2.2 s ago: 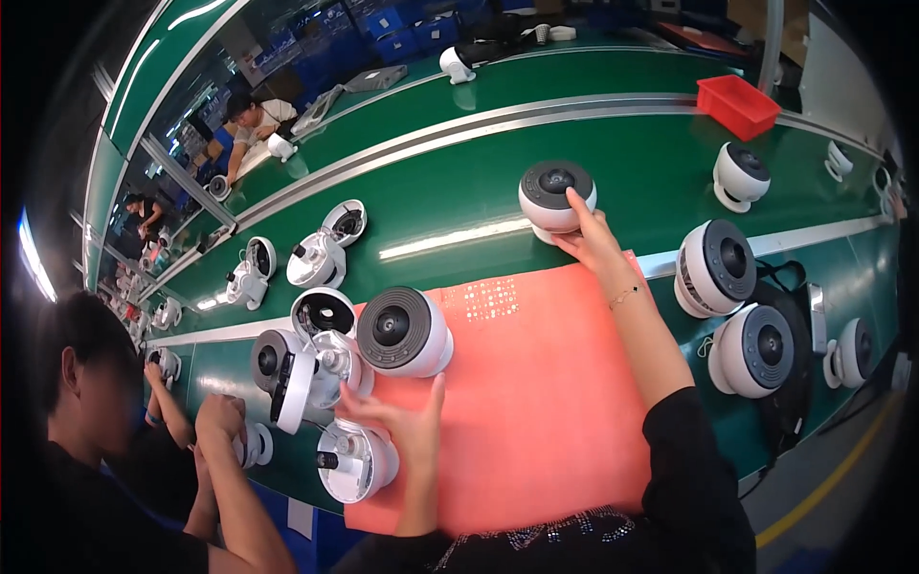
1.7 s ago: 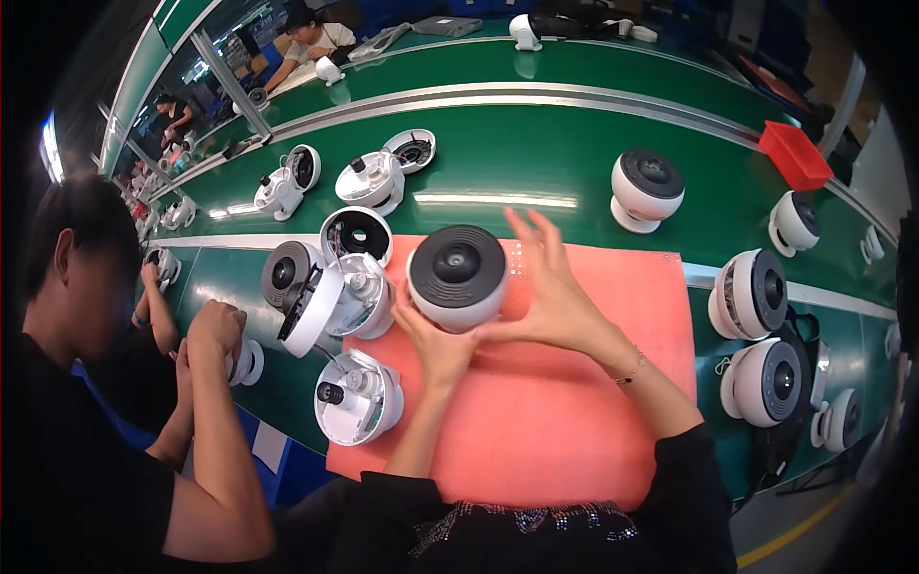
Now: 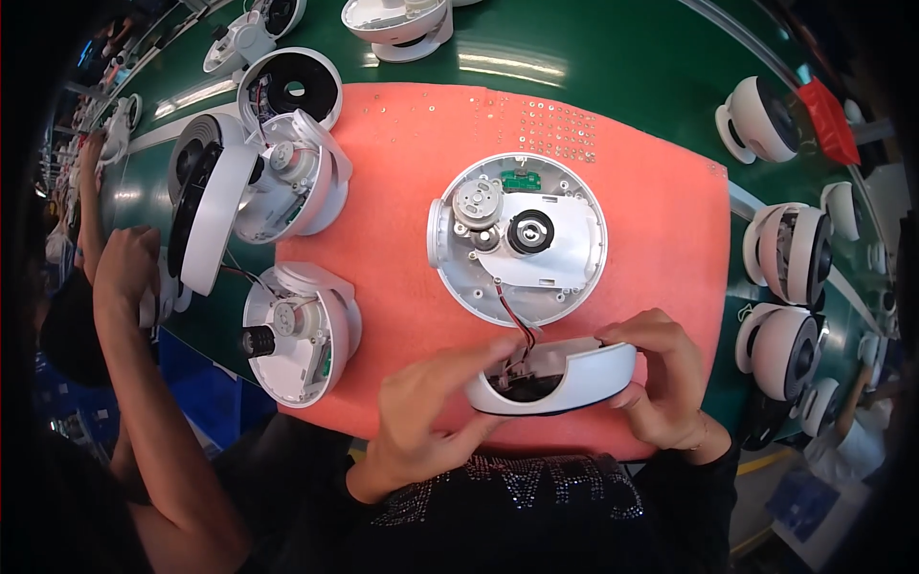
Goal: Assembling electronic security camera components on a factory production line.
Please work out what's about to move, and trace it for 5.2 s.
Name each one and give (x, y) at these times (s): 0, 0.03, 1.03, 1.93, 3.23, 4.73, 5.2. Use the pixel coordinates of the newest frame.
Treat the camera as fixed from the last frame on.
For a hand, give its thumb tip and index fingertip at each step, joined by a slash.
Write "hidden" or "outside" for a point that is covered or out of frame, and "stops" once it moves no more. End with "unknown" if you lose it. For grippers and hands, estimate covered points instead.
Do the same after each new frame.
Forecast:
white dome security camera with black face: (518, 244) (518, 244) (531, 250) (577, 274) (534, 303) (541, 348) (545, 360)
left hand: (501, 408)/(501, 346) (506, 408)/(491, 339) (510, 408)/(484, 359) (539, 425)/(493, 357) (521, 451)/(510, 403) (503, 396)/(431, 377) (508, 397)/(440, 376)
right hand: (600, 398)/(613, 337) (600, 397)/(614, 336) (606, 391)/(624, 315) (591, 406)/(645, 302) (619, 431)/(657, 403) (586, 285)/(623, 288) (569, 406)/(575, 318)

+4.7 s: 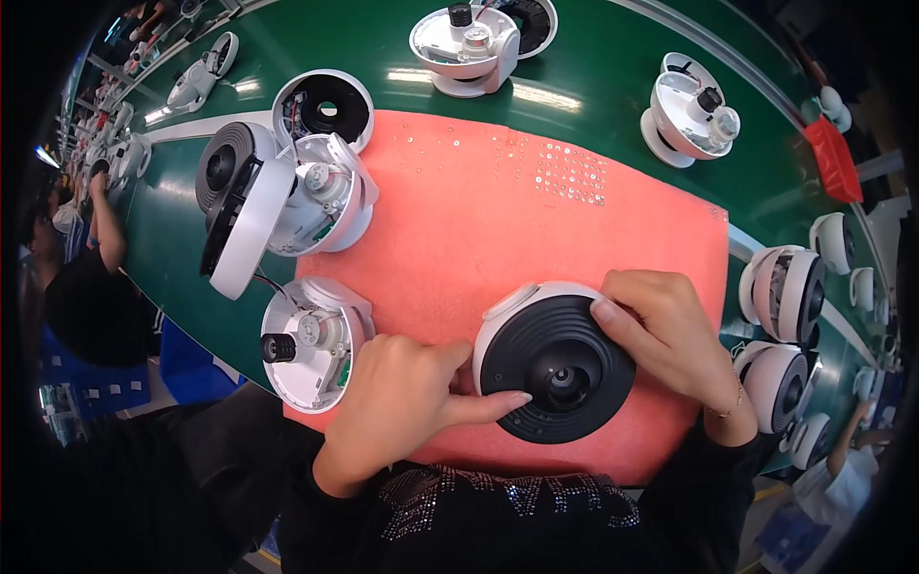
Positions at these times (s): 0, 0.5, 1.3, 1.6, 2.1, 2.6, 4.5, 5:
white dome security camera with black face: (554, 362) (554, 367) (565, 372) (617, 371) (741, 181) outside (717, 104) (717, 104)
white dome security camera with wired cover: (692, 115) (692, 115) (692, 115) (692, 115) (692, 115) (692, 115) (728, 397) (692, 409)
left hand: (516, 404)/(453, 386) (520, 405)/(461, 385) (535, 411)/(518, 377) (587, 449)/(563, 315) (470, 227)/(523, 121) outside (562, 419)/(607, 405) (466, 438)/(563, 417)
right hand: (590, 315)/(620, 319) (571, 412)/(580, 341) (599, 356)/(576, 307) (620, 418)/(664, 310) (748, 408)/(851, 153) (845, 155)/(825, 147) (770, 429)/(752, 356) (716, 438)/(765, 384)

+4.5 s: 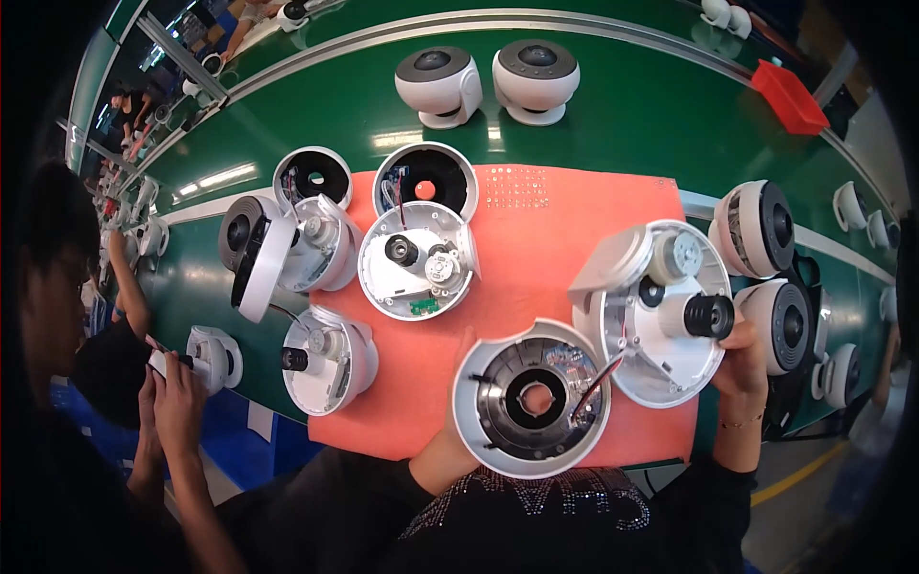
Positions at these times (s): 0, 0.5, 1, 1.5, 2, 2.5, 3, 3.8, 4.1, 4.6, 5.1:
white dome security camera with wired cover: (653, 316) (635, 342) (616, 344) (636, 364) (632, 353) (624, 343) (632, 330) (645, 306) (659, 274) (653, 146) (634, 75)
left hand: (494, 357)/(548, 353) (418, 376)/(498, 359) (554, 406)/(559, 343) (587, 330)/(613, 291) (623, 336)/(611, 291) (613, 331)/(573, 300) (625, 325)/(572, 305) (638, 344)/(624, 252) (646, 330)/(627, 214) (569, 226)/(541, 157) (562, 313)/(566, 286)
right hand: (722, 340)/(683, 281) (671, 367)/(706, 301) (672, 430)/(665, 387) (706, 339)/(697, 290) (693, 335)/(697, 296) (681, 285)/(690, 288) (674, 303)/(695, 265) (669, 315)/(679, 256) (670, 298)/(694, 222) (713, 275)/(744, 117) (646, 84)/(631, 97)

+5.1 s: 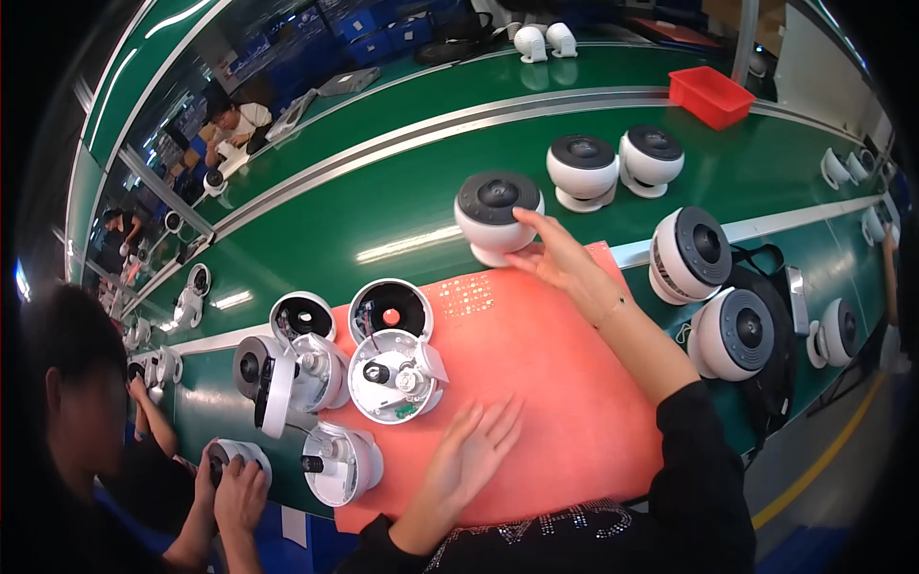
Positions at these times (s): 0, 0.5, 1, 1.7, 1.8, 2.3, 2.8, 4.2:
white dome security camera with wired cover: (498, 215) (475, 227) stops
white dome security camera with wired cover: (395, 375) (395, 375) (417, 389) (537, 407) (541, 438) (564, 441) (550, 440) (543, 430)
left hand: (471, 409)/(480, 388) (384, 406)/(367, 391) (357, 414)/(378, 396) (539, 356)/(541, 369) (564, 410)/(569, 412) (522, 467)/(508, 433) (513, 456)/(477, 449) (514, 445)/(507, 392)
right hand: (518, 210)/(520, 217) (463, 299)/(460, 274) (474, 335)/(439, 338) (621, 449)/(608, 429) (601, 479)/(592, 439) (570, 468)/(586, 424) (571, 413)/(594, 419) (549, 422)/(548, 380)

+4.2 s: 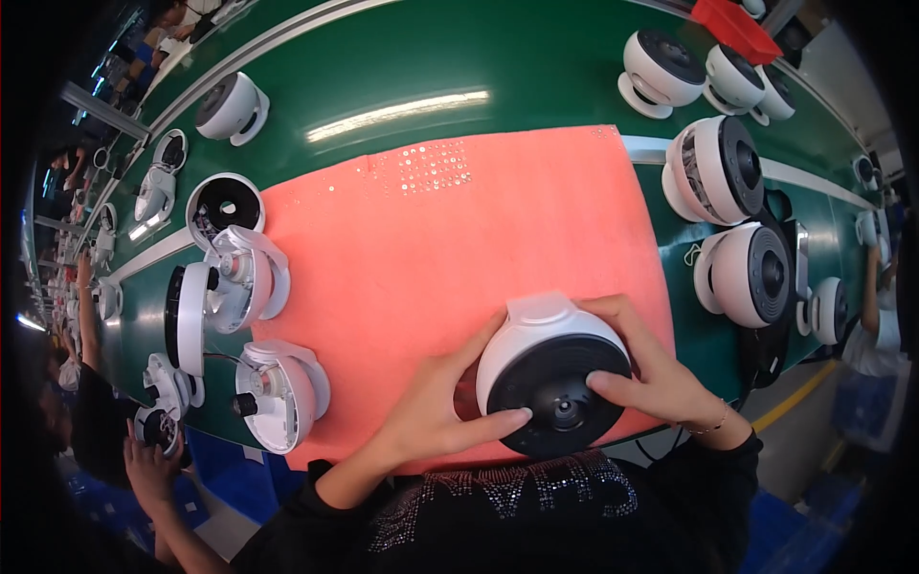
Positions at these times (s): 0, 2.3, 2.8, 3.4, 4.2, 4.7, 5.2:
white dome security camera with wired cover: (554, 377) (275, 73) stops
open white camera housing with wired cover: (247, 280) (247, 280) (250, 289) (255, 266) (285, 289) (306, 301) (352, 260)
left hand: (524, 418)/(505, 318) (281, 217)/(271, 232) (201, 319)/(225, 316) (203, 316)/(232, 307) (208, 366)/(243, 342) (232, 386)/(248, 354) (258, 287)/(291, 259)
right hand: (583, 383)/(576, 307) (412, 171)/(402, 166) (305, 267)/(276, 247) (299, 234)/(236, 226) (303, 256)/(278, 261) (360, 263)/(341, 267) (541, 294)/(545, 299)

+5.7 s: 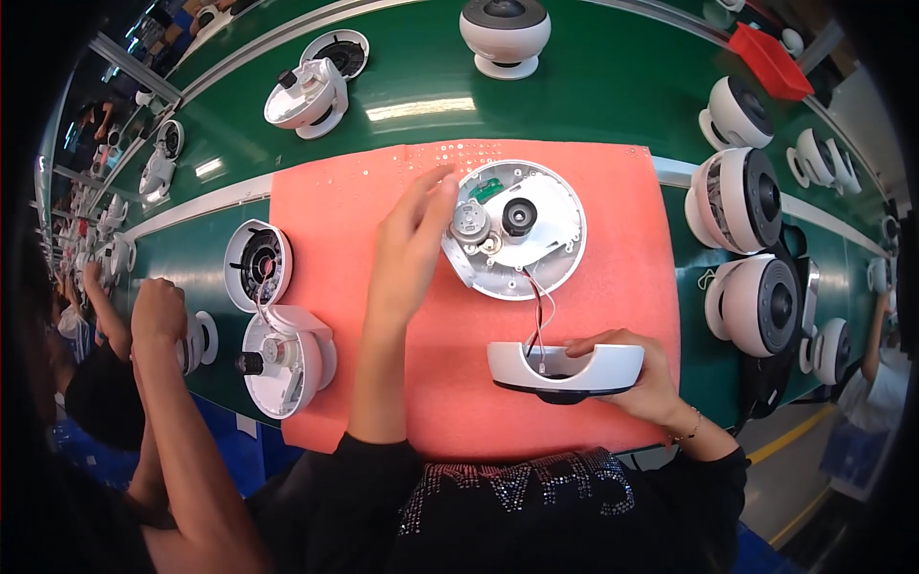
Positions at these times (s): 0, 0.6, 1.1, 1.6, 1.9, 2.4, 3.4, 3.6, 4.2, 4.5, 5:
open white camera housing with wired cover: (517, 230) (501, 228) (503, 224) (504, 220) (509, 220) (512, 220) (506, 224) (505, 227) (511, 233) (496, 250) (373, 239)
left hand: (451, 183)/(457, 183) (504, 381)/(491, 309) (500, 377)/(512, 320) (517, 376)/(527, 319) (509, 366)/(529, 316) (516, 351)/(531, 298) (535, 366)/(510, 306) (535, 365)/(508, 313) (501, 366)/(482, 310) (427, 401)/(439, 326) (284, 352)/(304, 305)
right hand: (581, 396)/(588, 360) (573, 389)/(590, 298) (581, 364)/(600, 300) (583, 368)/(589, 290) (582, 372)/(583, 313) (579, 340)/(596, 284) (558, 317)/(585, 266) (565, 295)/(581, 252) (568, 364)/(591, 281) (614, 229)/(606, 183) (407, 231)/(412, 197)

